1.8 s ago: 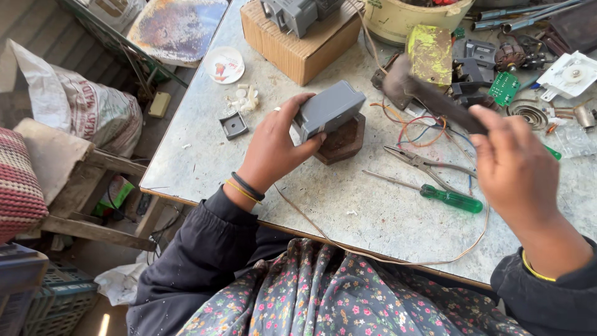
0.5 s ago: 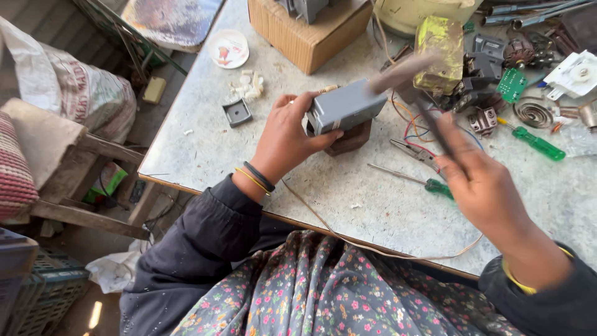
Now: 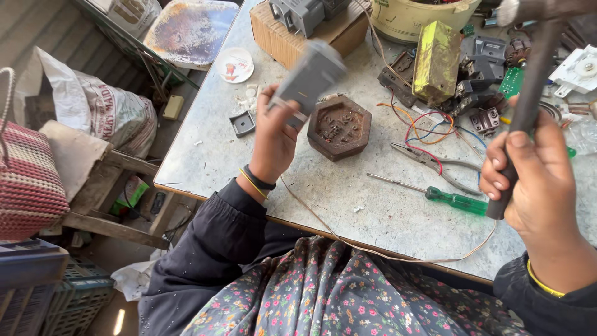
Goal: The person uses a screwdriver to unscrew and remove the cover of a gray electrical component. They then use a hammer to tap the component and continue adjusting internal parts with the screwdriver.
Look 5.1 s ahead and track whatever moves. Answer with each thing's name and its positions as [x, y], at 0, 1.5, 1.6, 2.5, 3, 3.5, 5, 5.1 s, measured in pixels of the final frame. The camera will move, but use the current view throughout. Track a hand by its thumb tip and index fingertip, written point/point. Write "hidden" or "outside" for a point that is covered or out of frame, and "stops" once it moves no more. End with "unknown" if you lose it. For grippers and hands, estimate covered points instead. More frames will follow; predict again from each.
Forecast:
gray box-shaped electrical component: [309, 81] [311, 95] [311, 101] [333, 105] [337, 106] [340, 104] [341, 110] [339, 112]
rusty claw hammer: [530, 93] [537, 95] [508, 98] [448, 171] [469, 115] [430, 110] [439, 135] [439, 135]
long green-handled screwdriver: [429, 192] [429, 192] [429, 192] [429, 192] [429, 192] [429, 192] [413, 170] [415, 168]
left hand: [294, 104]/[288, 84] [328, 116]/[291, 72] [326, 116]/[292, 72] [319, 125]/[311, 88] [312, 128]/[317, 92] [313, 131]/[321, 91] [345, 110]/[339, 87] [345, 119]/[340, 90]
right hand: [517, 137]/[516, 107] [497, 149]/[543, 99] [490, 151]/[526, 102] [449, 181]/[460, 153] [469, 150]/[480, 116] [453, 133]/[438, 114] [423, 182]/[411, 172] [425, 179]/[412, 169]

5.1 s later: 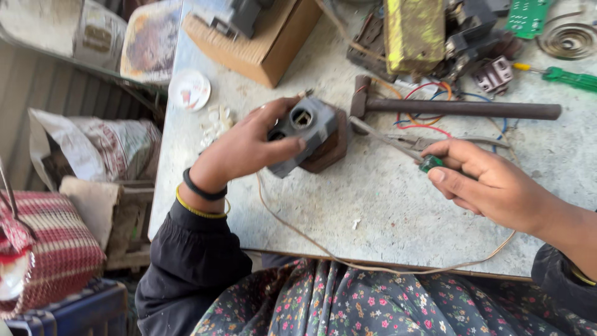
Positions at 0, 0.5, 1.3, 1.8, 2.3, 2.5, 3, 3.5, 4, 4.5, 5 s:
gray box-shaped electrical component: [300, 133] [317, 122] [319, 135] [320, 133] [322, 135] [323, 134] [330, 140] [330, 140] [327, 150] [307, 121] [310, 117]
long green-handled screwdriver: [420, 160] [426, 177] [412, 188] [412, 195] [418, 174] [418, 163] [421, 188] [418, 186] [420, 173] [409, 203] [398, 227]
left hand: [306, 144]/[297, 100] [326, 132]/[327, 83] [340, 154]/[339, 106] [339, 154]/[333, 104] [341, 154]/[331, 108] [343, 152]/[334, 106] [346, 158]/[345, 114] [345, 159]/[341, 113] [345, 158]/[344, 112] [303, 109]/[307, 73] [318, 115]/[310, 83]
right hand: [433, 174]/[418, 160] [444, 194]/[428, 174] [431, 201]/[417, 187] [432, 205]/[410, 197] [419, 198]/[404, 155] [421, 191]/[404, 144] [431, 206]/[408, 177] [418, 211]/[394, 163] [428, 202]/[408, 154] [427, 227]/[417, 199] [416, 246]/[400, 225]

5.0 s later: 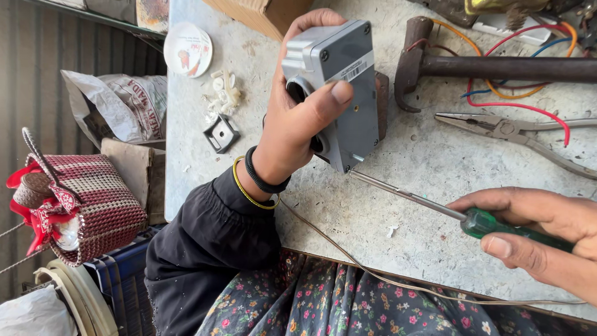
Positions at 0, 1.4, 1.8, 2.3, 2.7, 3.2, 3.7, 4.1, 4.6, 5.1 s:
gray box-shaped electrical component: [334, 93] [347, 85] [348, 80] [348, 66] [352, 60] [348, 59] [344, 64] [336, 57] stops
long green-handled screwdriver: [461, 217] [458, 228] [452, 227] [460, 215] [468, 226] [461, 215] [452, 202] [459, 172] [454, 182] [465, 181]
left hand: [343, 95]/[335, 34] [382, 123]/[348, 40] [384, 113]/[355, 37] [387, 116]/[358, 39] [382, 104]/[355, 29] [381, 96]/[356, 22] [380, 89]/[352, 16] [373, 76]/[345, 8] [367, 76]/[338, 11] [367, 77]/[338, 10]
right hand: [485, 245]/[465, 211] [476, 253]/[459, 217] [474, 254]/[443, 213] [476, 244]/[449, 199] [473, 253]/[453, 209] [471, 275]/[444, 208] [473, 234]/[455, 183] [479, 209]/[476, 169] [474, 215]/[482, 180] [497, 211]/[496, 168]

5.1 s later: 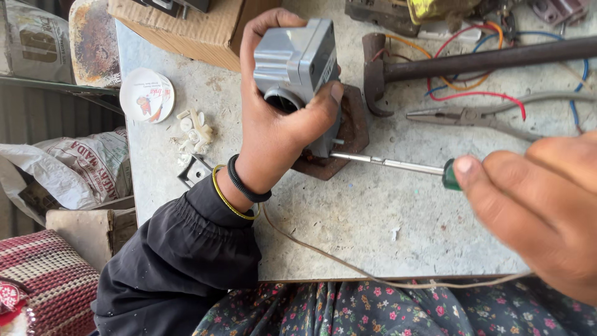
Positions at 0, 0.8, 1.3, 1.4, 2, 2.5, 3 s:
long green-handled screwdriver: [440, 172] [440, 164] [439, 159] [441, 159] [447, 155] [443, 151] [437, 179]
right hand: [475, 193]/[464, 153] [461, 192]/[474, 152] [455, 184]/[471, 148] [459, 185]/[470, 153] [463, 170]/[473, 143] [454, 168]/[461, 137] [468, 187]/[464, 169]

